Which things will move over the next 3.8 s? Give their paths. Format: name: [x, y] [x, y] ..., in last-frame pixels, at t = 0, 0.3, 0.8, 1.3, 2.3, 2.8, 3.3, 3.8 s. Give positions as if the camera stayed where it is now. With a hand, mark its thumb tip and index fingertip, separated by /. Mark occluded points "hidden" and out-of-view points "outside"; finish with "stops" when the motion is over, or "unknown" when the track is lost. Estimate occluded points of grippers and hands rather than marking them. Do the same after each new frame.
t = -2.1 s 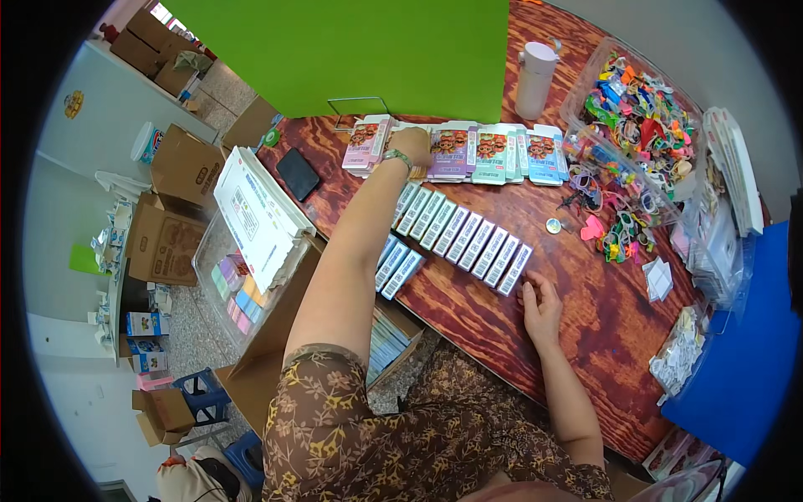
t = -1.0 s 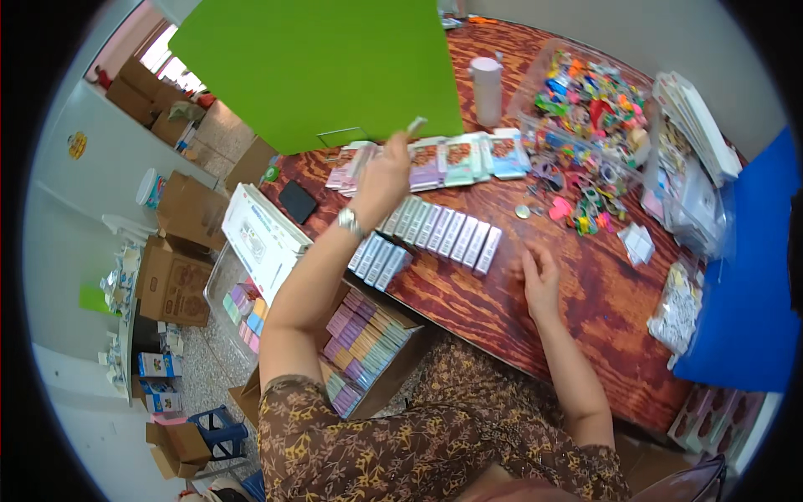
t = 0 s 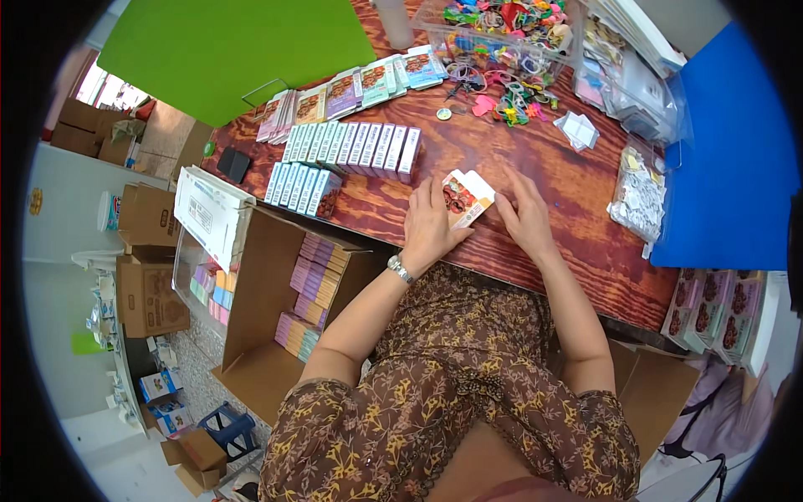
stack of flat yellow cartons: [459, 201] [444, 205] [444, 205] [444, 205] [456, 207] [436, 211] stops
yellow printed carton: [465, 197] [478, 205] [487, 224] [477, 232] [534, 216] [570, 239] stops
yellow printed carton: hidden hidden hidden hidden hidden [471, 198] [475, 213] [480, 215]
left hand: [466, 232]/[438, 180] [484, 229]/[453, 182] [485, 240]/[479, 199] [479, 239]/[469, 187] [472, 229]/[436, 172] [474, 227]/[444, 175] [486, 238]/[455, 178] [480, 236]/[468, 184]
right hand: [496, 200]/[503, 169] [492, 223]/[498, 202] [515, 210]/[510, 198] [502, 218]/[499, 205] [568, 205]/[569, 191] [527, 222]/[532, 197] [498, 227]/[499, 207] [492, 229]/[501, 201]

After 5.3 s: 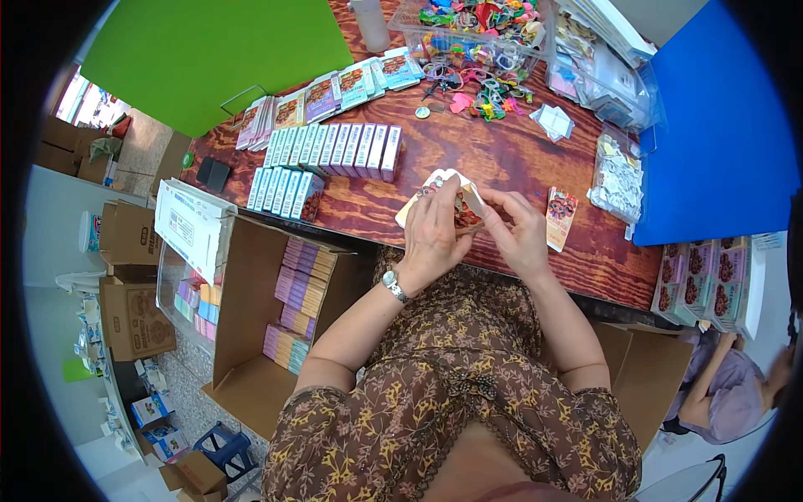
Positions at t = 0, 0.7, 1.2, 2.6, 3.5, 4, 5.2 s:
yellow printed carton: [463, 210] [468, 217] [472, 221] [531, 194] stops
yellow printed carton: hidden hidden hidden [454, 195] [464, 209] [464, 214] [474, 214]
left hand: [467, 230]/[459, 181] [459, 239]/[464, 184] [464, 242]/[471, 191] [463, 214]/[433, 165] [473, 224]/[457, 188] [467, 233]/[467, 189] [482, 239]/[467, 176]
right hand: [484, 208]/[482, 193] [490, 221]/[493, 194] [483, 227]/[488, 198] [469, 207]/[470, 182] [471, 223]/[473, 206] [488, 202]/[479, 192] [488, 214]/[490, 187]

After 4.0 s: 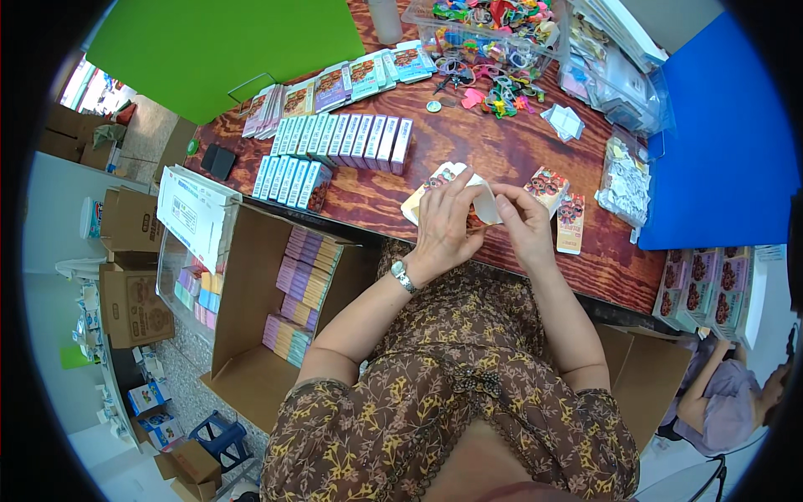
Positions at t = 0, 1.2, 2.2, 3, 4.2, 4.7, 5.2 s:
yellow printed carton: [476, 211] [483, 211] [541, 145] stops
yellow printed carton: hidden hidden [462, 192] [472, 204] [470, 213] stops
left hand: [476, 229]/[479, 186] [490, 236]/[479, 172] [468, 213]/[444, 165] [475, 224]/[468, 186] [467, 224]/[472, 184] [462, 232]/[470, 184] [465, 228]/[463, 178]
right hand: [499, 200]/[490, 189] [497, 211]/[500, 185] [477, 206]/[479, 186] [483, 215]/[482, 202] [487, 209]/[488, 191] [489, 215]/[491, 189] [481, 217]/[484, 186]

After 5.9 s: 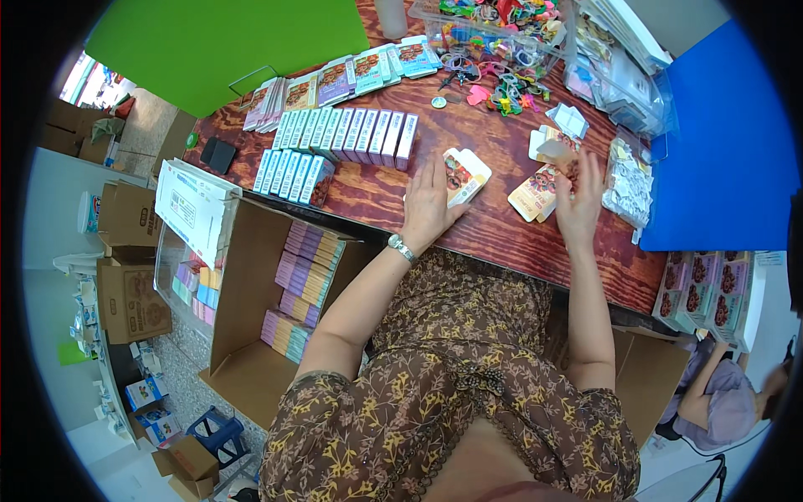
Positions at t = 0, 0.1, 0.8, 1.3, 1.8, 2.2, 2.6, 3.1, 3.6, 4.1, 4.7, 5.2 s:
stack of flat yellow cartons: [449, 181] [447, 181] [441, 182] [436, 184] [436, 184] [436, 184] [436, 184] [436, 184] [436, 184] [455, 184] [445, 185] [433, 186]
yellow printed carton: [561, 157] [575, 166] [575, 166] [575, 166] [575, 166] [575, 166] [575, 166] [575, 166] [575, 166] hidden hidden hidden
yellow printed carton: [463, 176] [462, 177] [467, 188] [472, 199] [461, 198] [469, 203] [467, 209] [470, 210] [478, 214] [566, 164] stops
left hand: [464, 209]/[438, 156] [463, 207]/[436, 153] [473, 214]/[443, 157] [461, 217]/[460, 171] [470, 216]/[452, 172] [472, 226]/[465, 190] [471, 228]/[468, 184] [468, 229]/[460, 173] [478, 234]/[468, 174] [467, 211]/[441, 161] [475, 214]/[448, 159] [466, 214]/[457, 163]
right hand: [564, 176]/[586, 153] [538, 182]/[552, 155] [488, 207]/[491, 182] [480, 215]/[480, 206] [485, 214]/[491, 197] [486, 213]/[482, 200] [487, 205]/[484, 195] [488, 214]/[483, 198] [492, 215]/[494, 194] [594, 173]/[606, 159] [487, 203]/[488, 182] [477, 209]/[483, 189]

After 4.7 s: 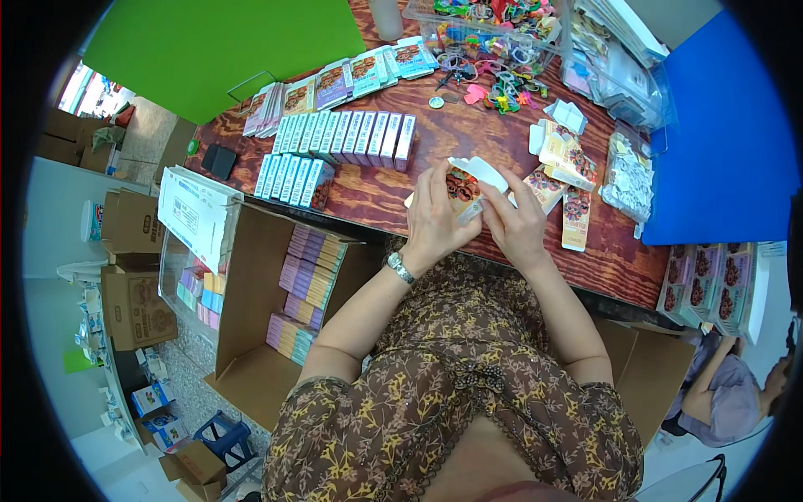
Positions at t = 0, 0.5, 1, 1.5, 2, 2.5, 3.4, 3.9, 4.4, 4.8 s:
stack of flat yellow cartons: [443, 184] [431, 186] [431, 186] [431, 186] [431, 186] [431, 186] [448, 186] [434, 165] [293, 86] [290, 98]
yellow printed carton: [468, 187] [470, 190] [481, 204] [479, 204] [469, 207] [470, 207] [513, 182] [525, 174] [499, 175] [443, 144]
left hand: [475, 212]/[446, 158] [466, 213]/[454, 162] [473, 222]/[467, 173] [480, 221]/[472, 190] [478, 222]/[466, 175] [476, 223]/[465, 170] [451, 206]/[425, 177] [410, 177]/[401, 160] [300, 81]/[280, 78] [438, 165]/[425, 74]
right hand: [486, 201]/[486, 180] [476, 208]/[482, 188] [473, 225]/[481, 212] [484, 215]/[487, 192] [489, 204]/[484, 194] [491, 210]/[487, 191] [542, 184]/[554, 166] [556, 179]/[568, 163] [532, 175]/[542, 157] [475, 143]/[473, 125]

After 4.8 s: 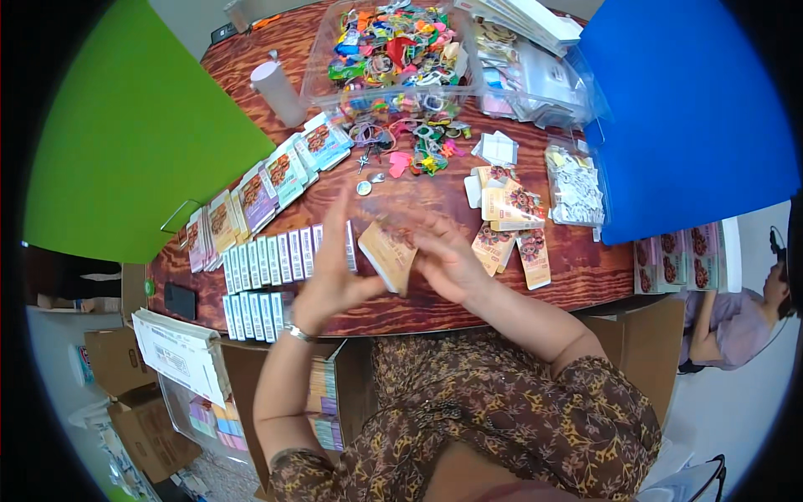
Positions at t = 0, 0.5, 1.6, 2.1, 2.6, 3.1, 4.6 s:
yellow printed carton: [390, 251] [381, 257] [409, 290] [411, 299] [413, 304] [415, 279] [414, 273]
bunch of clear plastic packets: hidden hidden [493, 61] [489, 62] [492, 61] [526, 29] [504, 144]
left hand: [393, 274]/[347, 188] [413, 270]/[366, 233] [429, 303]/[391, 271] [428, 308]/[393, 278] [427, 310]/[395, 286] [433, 289]/[397, 258] [433, 284]/[395, 254]
right hand: [419, 235]/[411, 213] [466, 152]/[462, 138] [502, 78]/[495, 57] [497, 70]/[488, 54] [497, 71]/[491, 60] [543, 42]/[541, 25] [513, 144]/[501, 122]

